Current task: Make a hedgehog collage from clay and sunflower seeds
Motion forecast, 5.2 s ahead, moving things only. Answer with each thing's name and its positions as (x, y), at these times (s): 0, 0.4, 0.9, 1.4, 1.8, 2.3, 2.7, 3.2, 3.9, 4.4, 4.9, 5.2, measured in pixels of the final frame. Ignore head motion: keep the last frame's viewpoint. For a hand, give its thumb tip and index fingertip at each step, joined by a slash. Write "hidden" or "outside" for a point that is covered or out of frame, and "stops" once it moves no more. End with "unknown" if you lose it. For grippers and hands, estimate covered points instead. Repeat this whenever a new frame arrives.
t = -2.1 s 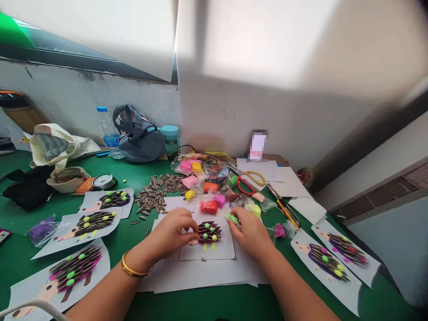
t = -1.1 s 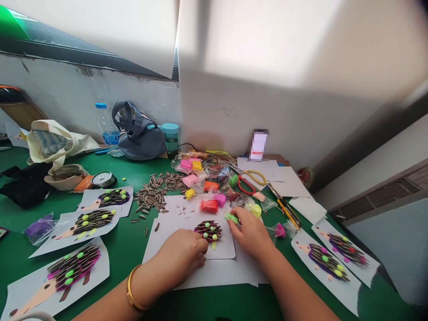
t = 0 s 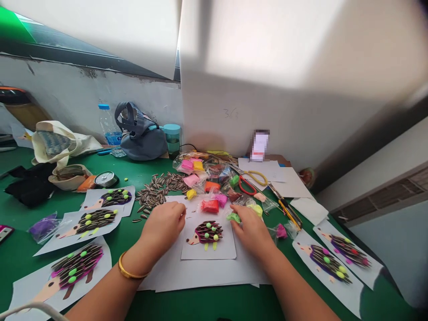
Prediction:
bag of magenta clay: (221, 200) (221, 200) (221, 200) (221, 200) (220, 199) (214, 214) (215, 222) (214, 226) (212, 228) (217, 231) stops
left hand: (181, 214)/(183, 218) (178, 210)/(178, 213) (183, 210)/(185, 212) (184, 212)/(191, 207) (185, 212)/(191, 210) (202, 222)/(202, 218) (202, 220)/(198, 221) (203, 224)/(208, 218) (208, 230)/(203, 229) (207, 233)/(215, 227) (205, 232)/(211, 226) (202, 231)/(208, 230)
right hand: (234, 220)/(230, 207) (236, 220)/(233, 215) (237, 215)/(236, 215) (233, 209)/(231, 207) (225, 203)/(223, 197) (224, 223)/(215, 204) (219, 227)/(213, 215) (218, 229)/(213, 225) (212, 233)/(208, 230) (218, 234)/(215, 239) stops

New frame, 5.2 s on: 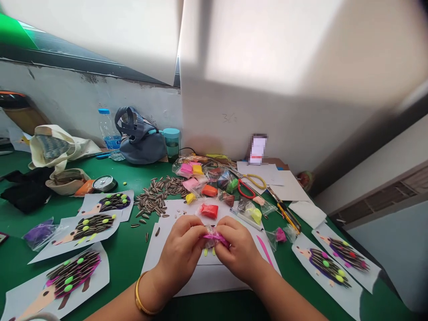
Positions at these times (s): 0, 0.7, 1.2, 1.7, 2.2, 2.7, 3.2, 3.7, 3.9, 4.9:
bag of magenta clay: (216, 237) (218, 236) (230, 207) stops
small piece of magenta clay: hidden (197, 228) (190, 216) (202, 228) hidden hidden hidden hidden hidden (212, 234)
left hand: (202, 236)/(208, 235) (204, 226)/(202, 229) (194, 213)/(191, 215) (205, 224)/(204, 230) (189, 231)/(208, 217) (172, 209)/(207, 207) (170, 210)/(205, 207) (178, 214)/(212, 214) (179, 215)/(213, 215) (213, 238)/(217, 239)
right hand: (219, 240)/(216, 246) (220, 237)/(220, 244) (233, 212)/(229, 205) (225, 221)/(225, 200) (174, 307)/(173, 252) outside/(166, 261) outside/(159, 274) outside/(166, 258) (181, 311)/(180, 240) (215, 240)/(212, 236)

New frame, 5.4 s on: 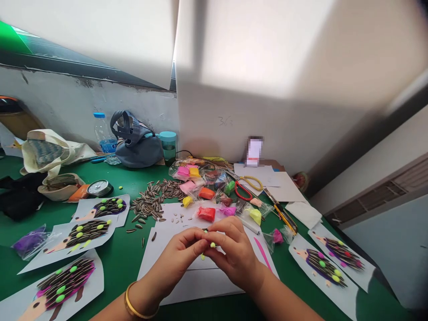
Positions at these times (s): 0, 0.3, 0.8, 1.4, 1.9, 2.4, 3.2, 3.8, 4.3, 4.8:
small piece of magenta clay: (209, 237) (209, 237) hidden hidden (209, 246) (209, 244) (230, 225) (228, 232) stops
left hand: (210, 241)/(214, 244) (211, 241)/(213, 245) (211, 241)/(213, 245) (209, 240)/(213, 248) (209, 239)/(212, 249) (209, 238)/(212, 251) (186, 225)/(190, 225) stops
right hand: (208, 248)/(204, 239) (207, 250)/(207, 243) (209, 248)/(205, 240) (207, 253)/(203, 241) (210, 249)/(207, 242) (210, 248)/(208, 241) (231, 228)/(229, 227) (230, 234)/(229, 234) (232, 232)/(230, 232) (227, 234)/(227, 232)

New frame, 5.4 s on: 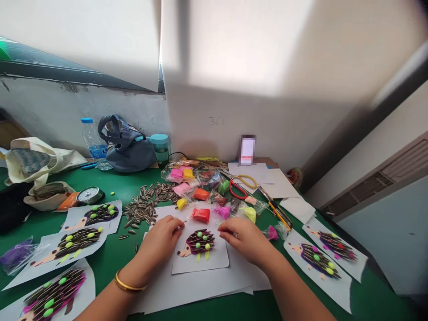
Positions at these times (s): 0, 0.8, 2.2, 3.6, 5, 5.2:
small piece of magenta clay: (220, 233) (220, 232) (216, 237) (212, 239) hidden hidden
left hand: (180, 229)/(184, 230) (180, 229)/(184, 229) (180, 229)/(184, 230) (180, 229)/(184, 229) (180, 235)/(184, 233) (180, 237)/(182, 241)
right hand: (222, 233)/(218, 235) (221, 234)/(219, 236) (221, 239)/(218, 239) (216, 240)/(214, 240) (230, 255)/(221, 236) (230, 257)/(220, 235)

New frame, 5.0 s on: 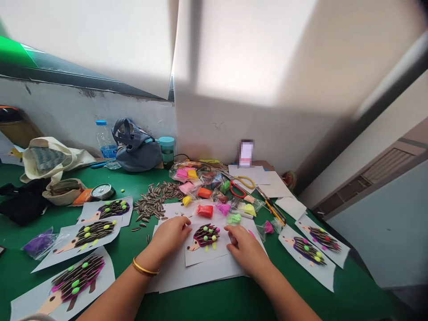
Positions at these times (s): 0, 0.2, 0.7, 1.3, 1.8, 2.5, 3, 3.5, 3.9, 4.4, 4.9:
small hedgehog collage card: (207, 241) (206, 243) (208, 246) (225, 254) (307, 217) (296, 216) (302, 224) stops
blank white paper sheet: hidden hidden hidden hidden hidden hidden hidden hidden hidden (202, 253) (196, 246)
left hand: (188, 227)/(190, 227) (187, 229)/(189, 233) (189, 231)/(189, 235) (207, 235)/(201, 240) (207, 233)/(203, 237) (207, 232)/(206, 234) (211, 254)/(222, 244) (208, 255)/(223, 246) (205, 241)/(213, 234) (189, 213)/(193, 209) (179, 199)/(180, 197)
right hand: (232, 245)/(224, 229) (232, 246)/(223, 228) (234, 248)/(228, 229) (245, 249)/(245, 250) (322, 225)/(322, 227) (299, 225)/(295, 220) (264, 217)/(263, 217) (232, 252)/(223, 237) (222, 252)/(214, 239) (221, 297)/(211, 260) (231, 259)/(225, 261)

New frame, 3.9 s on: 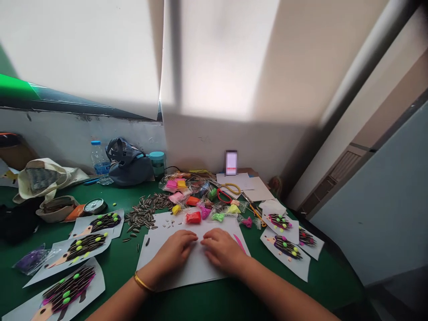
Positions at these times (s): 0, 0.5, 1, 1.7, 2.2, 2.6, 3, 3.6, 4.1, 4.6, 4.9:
blank white paper sheet: hidden (189, 258) (182, 251) (195, 237) (196, 235) (197, 232) (202, 217) (161, 320) (201, 255) (175, 258) (191, 256)
left hand: (191, 246)/(200, 240) (178, 221)/(182, 217) (167, 208)/(169, 207) (199, 276)/(203, 276) (197, 275)/(199, 279) (197, 260)/(200, 264) (211, 272)/(210, 251) unknown
right hand: (207, 256)/(200, 244) (205, 298)/(197, 263) (214, 261)/(209, 263) (215, 238)/(213, 243) (216, 233)/(214, 237) (215, 226)/(214, 231) (220, 218)/(219, 223) outside (228, 247)/(217, 244) (230, 244)/(218, 239) (215, 249)/(214, 227)

